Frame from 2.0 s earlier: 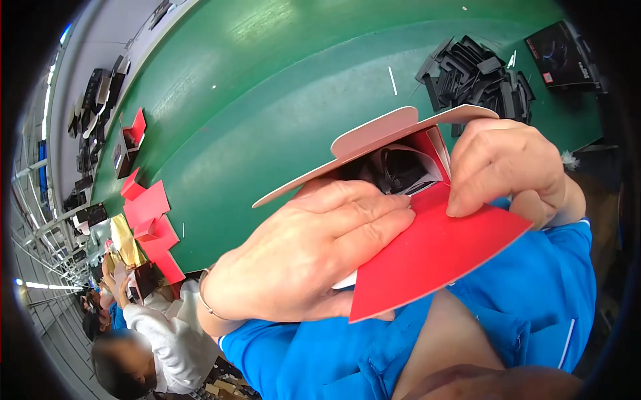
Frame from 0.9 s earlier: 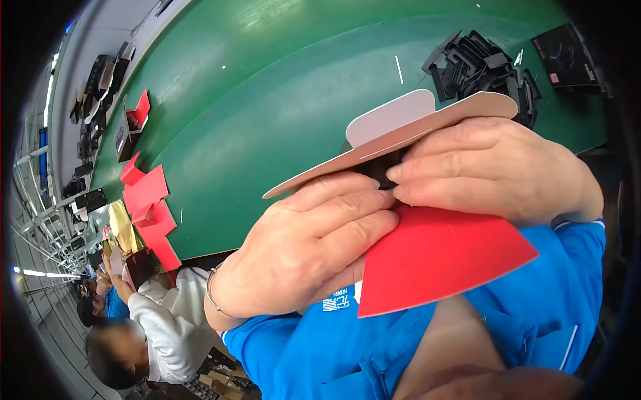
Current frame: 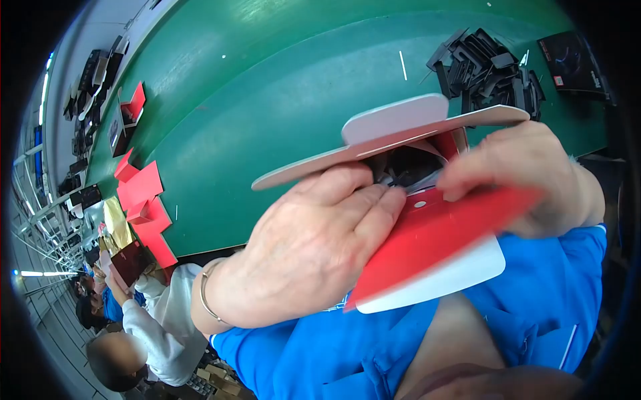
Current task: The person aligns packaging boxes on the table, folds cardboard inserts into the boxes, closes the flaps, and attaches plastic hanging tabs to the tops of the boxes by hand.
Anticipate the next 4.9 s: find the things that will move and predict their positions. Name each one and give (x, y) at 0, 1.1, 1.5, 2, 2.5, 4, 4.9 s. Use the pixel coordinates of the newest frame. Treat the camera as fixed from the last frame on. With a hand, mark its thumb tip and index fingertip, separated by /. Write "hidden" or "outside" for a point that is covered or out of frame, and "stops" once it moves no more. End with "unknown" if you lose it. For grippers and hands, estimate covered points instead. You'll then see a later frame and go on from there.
black packaging box with grey flap: (406, 180) (390, 144) (386, 152) (372, 145) (369, 147) (354, 137) (346, 132)
red cardboard insert: (431, 235) (416, 165) (399, 171) (385, 162) (381, 148) (373, 156) (352, 150)
left hand: (378, 238)/(400, 191) (344, 180)/(360, 160) (344, 191)/(359, 178) (333, 187)/(350, 177) (323, 155)/(325, 139) (323, 196)/(330, 179) (310, 207)/(318, 183)
right hand: (471, 221)/(456, 200) (433, 123)/(429, 117) (430, 158)/(428, 155) (432, 161)/(431, 156) (425, 115)/(415, 98) (408, 125)/(397, 120) (427, 152)/(392, 132)

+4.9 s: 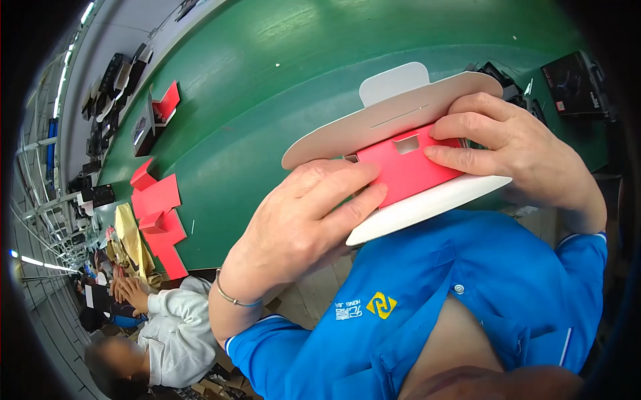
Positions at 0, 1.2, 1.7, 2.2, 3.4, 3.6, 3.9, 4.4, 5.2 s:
black packaging box with grey flap: (401, 150) (385, 156) (387, 157) (387, 164) (401, 214) (400, 217) (395, 228) (375, 226) (337, 221)
red cardboard insert: (406, 167) (387, 172) (379, 169) (391, 180) (389, 185) (388, 191) (394, 208) hidden hidden
left hand: (364, 219)/(375, 195) (359, 212)/(371, 199) (364, 221)/(375, 198) (365, 218)/(367, 192) (386, 248)/(360, 186) (384, 252)/(364, 198) (380, 266)/(367, 223) (343, 226)/(328, 206) (289, 219)/(302, 191)
right hand: (466, 171)/(440, 152) (431, 176)/(418, 169) (429, 175)/(405, 160) (425, 194)/(407, 163) (435, 253)/(418, 187) (433, 251)/(416, 196) (431, 253)/(414, 219) (412, 218)/(408, 200) (370, 214)/(362, 206)

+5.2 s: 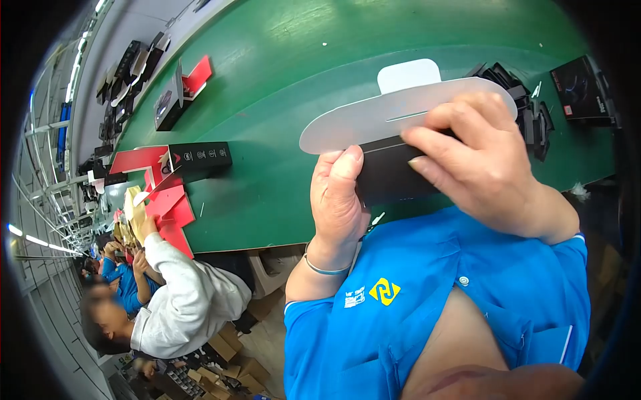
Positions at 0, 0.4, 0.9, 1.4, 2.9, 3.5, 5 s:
black packaging box with grey flap: (396, 160) (380, 168) (379, 180) (394, 182) (426, 172) (421, 179) (444, 177)
left hand: (348, 159)/(359, 137) (355, 161)/(369, 133) (359, 176)/(366, 144) (362, 173)/(366, 152) (375, 179)/(370, 148) (369, 180)/(371, 152) (458, 203)/(460, 159)
right hand: (426, 153)/(423, 141) (395, 152)/(392, 146) (395, 160)/(397, 158) (424, 169)/(422, 152) (445, 157)/(425, 136) (458, 160)/(437, 140) (449, 217)/(437, 144)

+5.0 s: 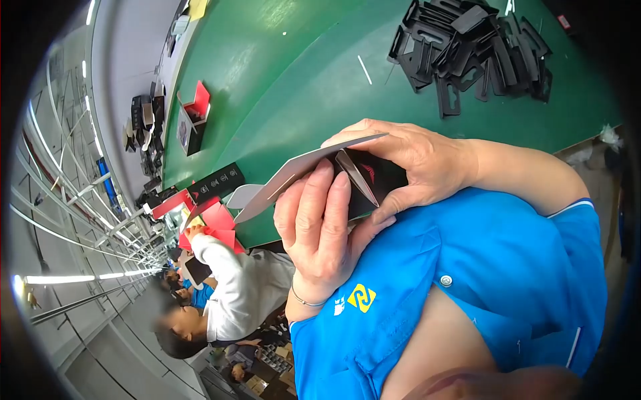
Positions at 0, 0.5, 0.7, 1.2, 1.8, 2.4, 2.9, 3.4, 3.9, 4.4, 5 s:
black packaging box with grey flap: (356, 185) (352, 188) (352, 185) (349, 189) (348, 187) (349, 166) (330, 156) (319, 167) stops
black plastic hanging tab: (469, 19) (469, 19) (469, 19) (469, 19) (469, 19) (469, 19) (469, 19) (469, 19) (477, 18) (494, 26) (454, 170)
left hand: (384, 207)/(347, 175) (394, 213)/(351, 174) (395, 210)/(350, 173) (401, 215)/(349, 181) (403, 216)/(354, 174) (361, 213)/(316, 183) (341, 208)/(323, 198) (350, 278)/(341, 268) (375, 264)/(368, 255) (415, 237)/(421, 221) (434, 202)/(430, 188)
right hand: (381, 220)/(334, 156) (379, 216)/(334, 156) (382, 216)/(335, 157) (376, 218)/(343, 165) (377, 213)/(340, 158) (394, 190)/(356, 130) (381, 175)/(342, 118) (488, 24)/(467, 3) (486, 27)/(479, 18) (518, 52)/(525, 42) (466, 190)/(480, 173)

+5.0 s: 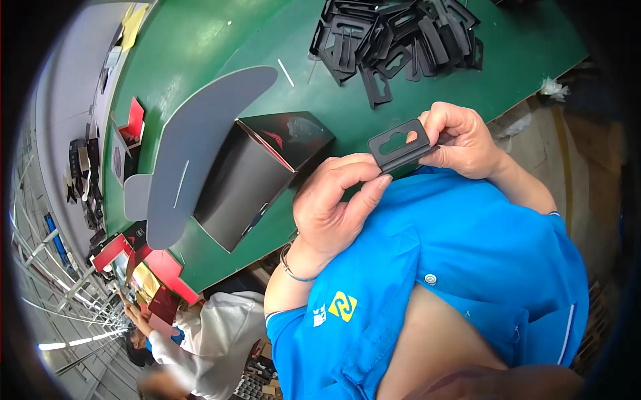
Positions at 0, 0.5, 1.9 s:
black plastic hanging tab: (401, 145) (377, 186) (187, 207)
left hand: (386, 185)/(379, 168) (366, 222)/(359, 217) (183, 231)/(167, 207)
right hand: (419, 164)/(430, 141) (410, 188)/(414, 185) (228, 176)/(209, 178)

